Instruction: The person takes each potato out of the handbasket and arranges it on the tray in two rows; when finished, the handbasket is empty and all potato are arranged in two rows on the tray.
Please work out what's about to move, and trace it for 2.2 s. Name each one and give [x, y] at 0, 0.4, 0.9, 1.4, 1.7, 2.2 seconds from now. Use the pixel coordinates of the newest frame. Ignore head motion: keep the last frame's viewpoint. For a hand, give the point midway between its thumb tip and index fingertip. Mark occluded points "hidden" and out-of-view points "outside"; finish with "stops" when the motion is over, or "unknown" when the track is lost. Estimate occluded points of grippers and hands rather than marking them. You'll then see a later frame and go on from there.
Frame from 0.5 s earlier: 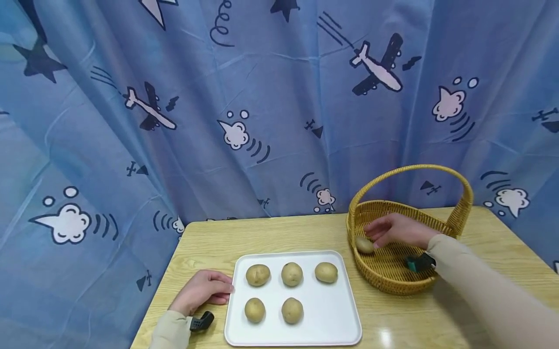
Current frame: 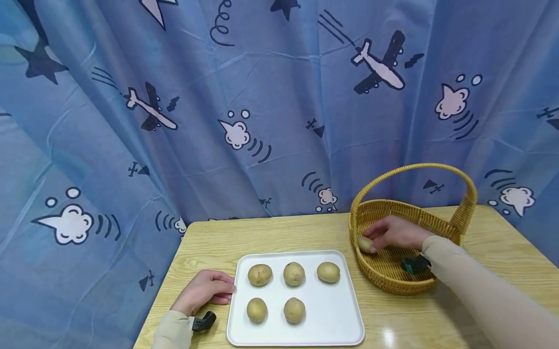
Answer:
oval yellow potato: [367, 244] [366, 244] [375, 239] [371, 249] [353, 274] [337, 301]
right hand: [376, 242] [375, 243] [382, 237] [378, 249] [359, 273] [344, 300]

